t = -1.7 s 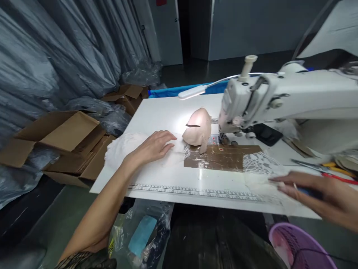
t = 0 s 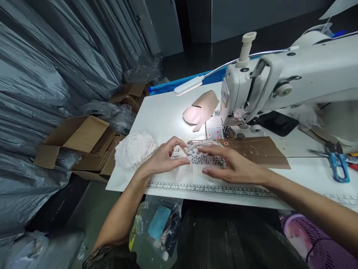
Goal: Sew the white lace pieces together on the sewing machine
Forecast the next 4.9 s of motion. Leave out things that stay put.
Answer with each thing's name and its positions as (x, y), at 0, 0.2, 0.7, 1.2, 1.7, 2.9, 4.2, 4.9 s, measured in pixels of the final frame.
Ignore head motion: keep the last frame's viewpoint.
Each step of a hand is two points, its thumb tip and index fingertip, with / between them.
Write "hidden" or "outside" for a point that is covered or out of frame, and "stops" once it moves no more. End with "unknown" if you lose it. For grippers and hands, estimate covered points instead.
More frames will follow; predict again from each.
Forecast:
white lace piece: (204, 159) (202, 163) (215, 166) (226, 167) (230, 159) (233, 160) (234, 161) (231, 171)
white lace piece: (183, 161) (192, 163) (204, 167) (211, 167) (209, 155) (200, 155) stops
left hand: (190, 163)/(186, 151) (204, 166)/(204, 147) (213, 162)/(214, 153) (216, 159)/(217, 148) (207, 145)/(204, 140) (201, 145)/(200, 135) (204, 144)/(203, 136) (200, 141)/(200, 145)
right hand: (204, 173)/(196, 151) (200, 174)/(196, 158) (219, 159)/(209, 156) (233, 165)/(228, 162) (242, 152)/(230, 147) (242, 152)/(231, 146) (243, 153)/(231, 149) (223, 164)/(225, 173)

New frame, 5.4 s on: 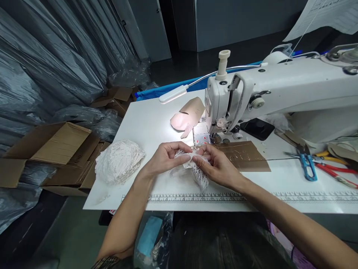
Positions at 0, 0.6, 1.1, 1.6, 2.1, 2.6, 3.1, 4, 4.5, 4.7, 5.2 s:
white lace piece: (198, 167) (196, 167) (197, 168) (198, 168) (197, 169) (203, 161) (203, 165) (208, 176) (216, 173) stops
white lace piece: (186, 161) (185, 162) (186, 164) (187, 163) (186, 161) (164, 173) (172, 165) (201, 176) (208, 173) stops
left hand: (191, 157)/(191, 154) (192, 160)/(187, 158) (192, 160)/(188, 155) (192, 159)/(186, 159) (192, 161)/(188, 154) (184, 154)/(181, 157) (187, 159)/(187, 156) (185, 167)/(191, 159) (205, 174)/(199, 154) (203, 176)/(197, 156) (201, 177)/(196, 157)
right hand: (190, 164)/(197, 160) (195, 164)/(196, 163) (195, 162)/(196, 164) (196, 163)/(198, 165) (197, 162)/(198, 164) (225, 155)/(219, 157) (206, 167)/(199, 154) (210, 166)/(213, 168) (224, 167)/(233, 176) (223, 166)/(235, 173) (220, 166)/(231, 172)

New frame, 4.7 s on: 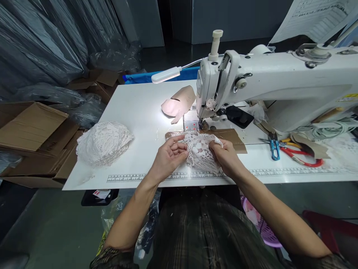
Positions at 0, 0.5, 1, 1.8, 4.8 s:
white lace piece: (201, 152) (200, 152) (191, 153) (188, 145) (180, 141)
white lace piece: (195, 152) (194, 152) (185, 153) (149, 147) (151, 144)
left hand: (190, 154)/(185, 138) (188, 154)/(184, 138) (178, 149)/(177, 135) (150, 134)/(150, 124) (197, 149)/(198, 149)
right hand: (208, 146)/(218, 152) (206, 146)/(214, 151) (200, 150)/(204, 157) (211, 148)/(204, 145) (211, 152)/(202, 147)

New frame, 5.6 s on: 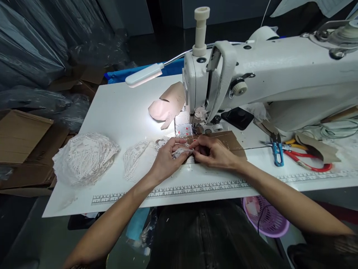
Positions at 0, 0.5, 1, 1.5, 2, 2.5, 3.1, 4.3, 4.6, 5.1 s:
white lace piece: (179, 151) (180, 151) (181, 152) (181, 151) (181, 153) (180, 153) (178, 154) (184, 165) (188, 163) (188, 162)
left hand: (191, 153)/(186, 145) (191, 150)/(186, 144) (193, 155)/(188, 145) (192, 155)/(188, 145) (193, 156)/(190, 147) (192, 156)/(188, 147) (194, 159)/(190, 147) (187, 157)/(185, 160) (191, 156)/(190, 153) (191, 153)/(189, 152)
right hand: (195, 155)/(190, 151) (196, 152)/(194, 150) (195, 154)/(196, 156) (196, 156)/(196, 153) (194, 152)/(193, 152) (197, 143)/(200, 146) (194, 153)/(194, 154) (219, 152)/(215, 153) (211, 153)/(211, 142) (189, 156)/(190, 160)

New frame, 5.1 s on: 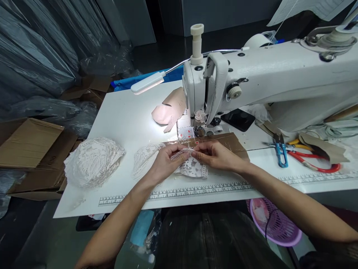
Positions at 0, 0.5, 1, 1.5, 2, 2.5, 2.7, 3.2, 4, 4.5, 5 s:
white lace piece: (191, 164) (192, 164) (182, 159) (187, 166) (189, 158) (182, 150) (182, 147) (181, 151) stops
left hand: (193, 155)/(191, 154) (193, 159)/(192, 158) (181, 148)/(182, 149) (193, 164)/(189, 164) (192, 160)/(193, 152) (189, 141)/(192, 134) (185, 127)/(186, 127) (192, 137)/(192, 135) (190, 130)/(192, 129) unknown
right hand: (191, 157)/(192, 161) (199, 148)/(202, 151) outside (191, 167)/(190, 162) (216, 147)/(204, 144) (205, 160)/(194, 150) (208, 158)/(196, 149) (205, 160)/(195, 153) (212, 144)/(203, 147) (212, 143)/(203, 147) (219, 140)/(211, 144)

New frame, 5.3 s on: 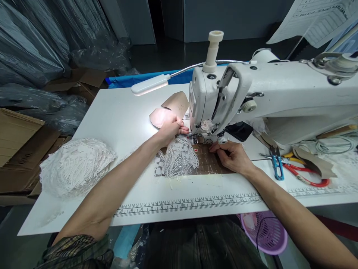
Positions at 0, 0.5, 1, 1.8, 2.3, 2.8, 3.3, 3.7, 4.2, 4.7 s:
white lace piece: (180, 158) (180, 158) (180, 158) (182, 153) (182, 152) (182, 152) (183, 154) (183, 154) (183, 155) (185, 150)
left hand: (183, 126)/(185, 126) (178, 122)/(177, 121) (179, 114)/(177, 112) (192, 169)/(195, 165) (191, 168)/(193, 165) (190, 168)/(195, 164) (188, 159)/(193, 154) (188, 159)/(193, 153) (190, 161)/(193, 152) (191, 156)/(195, 148)
right hand: (219, 151)/(211, 156) (219, 151)/(210, 156) (220, 150)/(211, 154) (203, 157)/(193, 151) (205, 158)/(193, 153) (207, 164)/(194, 161) (206, 167)/(194, 163) (206, 166)/(193, 161) (205, 166)/(194, 162) (205, 165)/(195, 159)

